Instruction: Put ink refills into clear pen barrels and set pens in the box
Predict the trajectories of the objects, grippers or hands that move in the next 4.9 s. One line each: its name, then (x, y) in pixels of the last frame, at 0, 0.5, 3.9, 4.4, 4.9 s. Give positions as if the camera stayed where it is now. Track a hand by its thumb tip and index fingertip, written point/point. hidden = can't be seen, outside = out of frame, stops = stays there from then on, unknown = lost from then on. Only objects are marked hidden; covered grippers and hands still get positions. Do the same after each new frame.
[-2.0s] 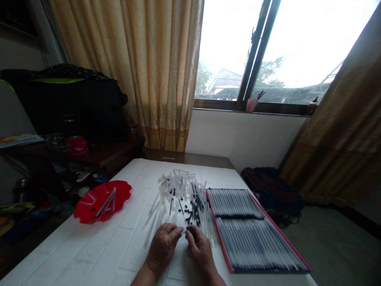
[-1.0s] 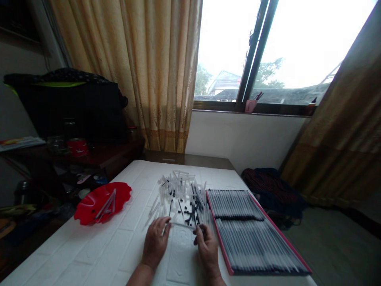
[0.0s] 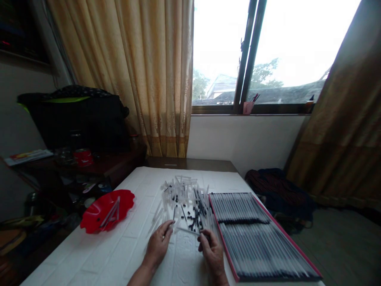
clear pen with black refill: (188, 231) (187, 234) (187, 254) stops
left hand: (170, 229)/(174, 222) (172, 233)/(175, 228) (174, 234)/(181, 243) (174, 233)/(179, 245) (174, 233)/(178, 251)

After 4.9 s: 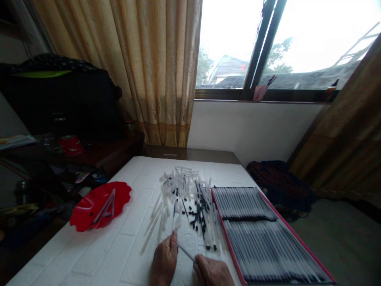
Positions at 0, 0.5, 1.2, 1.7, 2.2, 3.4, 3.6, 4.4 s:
clear pen with black refill: (186, 253) (185, 252) (248, 233) (245, 245) hidden hidden hidden hidden
clear pen barrel: hidden hidden hidden hidden hidden (196, 242) (187, 248) (194, 244)
left hand: (174, 232)/(179, 250) (176, 231)/(179, 248) (176, 233)/(178, 243) (175, 233)/(177, 243) (173, 233)/(177, 243) (177, 236)/(178, 233) (181, 238)/(180, 228) (179, 242)/(179, 239)
right hand: (197, 261)/(197, 268) (195, 260)/(194, 266) (256, 247)/(251, 241) (247, 246)/(243, 243) (245, 244)/(240, 243) (201, 254)/(196, 250) (197, 263)/(189, 254) (213, 247)/(207, 240)

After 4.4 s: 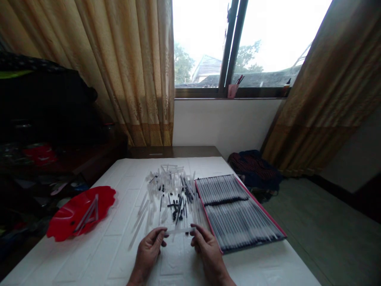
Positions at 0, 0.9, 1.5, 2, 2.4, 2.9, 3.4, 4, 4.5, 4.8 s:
clear pen barrel: (179, 231) (189, 240) (188, 243) (194, 235) (194, 237) (190, 237) (187, 233) (185, 229) (188, 225) (189, 223)
black ink refill: (178, 211) (179, 212) (173, 217) (169, 227) (165, 221) (163, 219) (163, 212) stops
left hand: (164, 231)/(166, 230) (177, 226)/(177, 225) (164, 224)/(165, 228) (154, 232)/(157, 231) (149, 236)/(153, 234) (158, 234)/(158, 238) (161, 222)/(159, 226) (164, 224)/(164, 219) stops
right hand: (194, 229)/(190, 225) (198, 228)/(193, 226) (196, 230)/(191, 226) (193, 233)/(188, 227) (192, 234)/(187, 229) (190, 235)/(184, 227) (184, 232)/(181, 226) (187, 232)/(183, 225) (189, 231)/(186, 222) (192, 229)/(188, 221)

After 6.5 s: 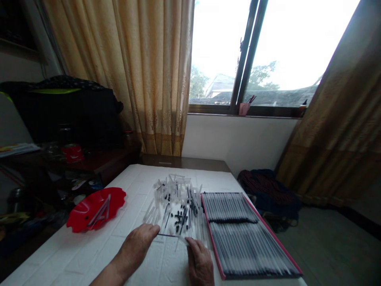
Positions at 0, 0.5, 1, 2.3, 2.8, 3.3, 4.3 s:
small black pen tip: hidden hidden hidden (170, 232) (173, 236) (174, 237) (173, 239)
left hand: (149, 236)/(158, 235) (163, 237)/(174, 235) (173, 218)/(176, 214) (172, 228)/(170, 228) (175, 234)/(173, 233) (174, 235)/(173, 234) (174, 240)/(173, 239)
right hand: (189, 248)/(185, 239) (187, 251)/(182, 243) (189, 248)/(184, 239) (188, 250)/(182, 241) (188, 251)/(181, 241) (187, 251)/(181, 242) (185, 250)/(182, 248)

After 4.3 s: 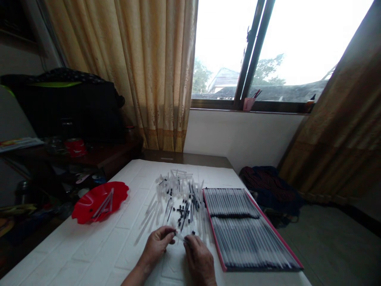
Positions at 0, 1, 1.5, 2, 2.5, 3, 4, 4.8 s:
clear pen barrel: (182, 238) (179, 238) (179, 239) (178, 238) (179, 239) (177, 238) (180, 238) (190, 251)
small black pen tip: (175, 232) (172, 233) (172, 233) (171, 233) (169, 232) (166, 231) (168, 234) (182, 263)
left hand: (176, 233)/(176, 232) (173, 234)/(173, 232) (173, 234)/(172, 232) (171, 233)/(171, 231) (170, 232)/(170, 231) (166, 230)/(166, 229) (169, 231)/(169, 231) (171, 225)/(176, 226)
right hand: (187, 243)/(184, 240) (186, 243)/(183, 243) (186, 244)/(183, 240) (185, 245)/(183, 239) (185, 245)/(183, 239) (185, 245)/(184, 239) (190, 240)/(189, 241) (200, 233)/(195, 232)

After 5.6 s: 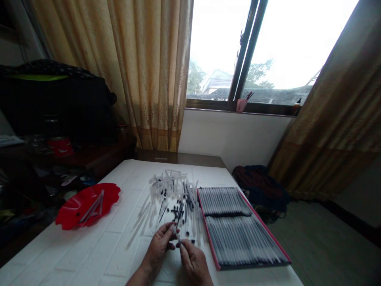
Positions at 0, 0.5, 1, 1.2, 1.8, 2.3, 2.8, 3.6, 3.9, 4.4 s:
clear pen barrel: (177, 236) (179, 239) (178, 239) (177, 237) (178, 238) (190, 227) (221, 220) (216, 223) hidden hidden
left hand: (174, 227)/(176, 225) (178, 230)/(179, 230) (179, 226)/(179, 231) (178, 226)/(176, 236) (180, 227)/(177, 238) (170, 223)/(175, 221) (167, 223)/(170, 222) (163, 220)/(165, 218) (155, 219)/(158, 214) (153, 179)/(153, 180)
right hand: (182, 245)/(176, 250) (181, 245)/(176, 251) (179, 243)/(178, 254) (178, 244)/(177, 253) (178, 244)/(177, 253) (190, 232)/(186, 232) (223, 222)/(221, 219) (220, 226)/(218, 225) (213, 221)/(212, 222) (188, 188)/(186, 184)

